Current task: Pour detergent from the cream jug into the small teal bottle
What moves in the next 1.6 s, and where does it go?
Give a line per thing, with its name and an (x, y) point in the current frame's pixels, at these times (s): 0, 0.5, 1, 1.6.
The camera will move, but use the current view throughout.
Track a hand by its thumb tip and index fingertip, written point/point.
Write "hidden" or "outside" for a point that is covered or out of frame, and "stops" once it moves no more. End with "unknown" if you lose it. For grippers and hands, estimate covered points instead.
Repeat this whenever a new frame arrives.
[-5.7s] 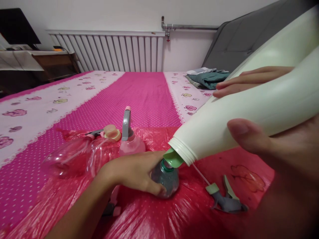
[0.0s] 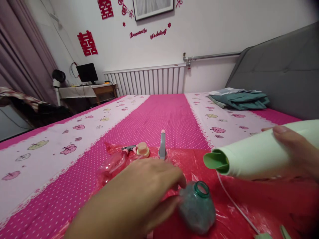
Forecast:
left hand: (178, 200)/(184, 199) (197, 225)/(187, 194) (198, 211)/(197, 183) (202, 211)/(198, 184)

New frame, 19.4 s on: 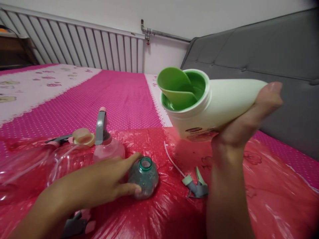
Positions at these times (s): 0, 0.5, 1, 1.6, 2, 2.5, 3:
cream detergent jug with green spout: hidden (195, 121) (199, 118) (205, 114) (200, 113) (203, 109) (201, 110)
left hand: (139, 185)/(141, 158) (139, 184)/(141, 157) (139, 185)/(141, 164) (139, 188)/(141, 167) (140, 191)/(144, 160) stops

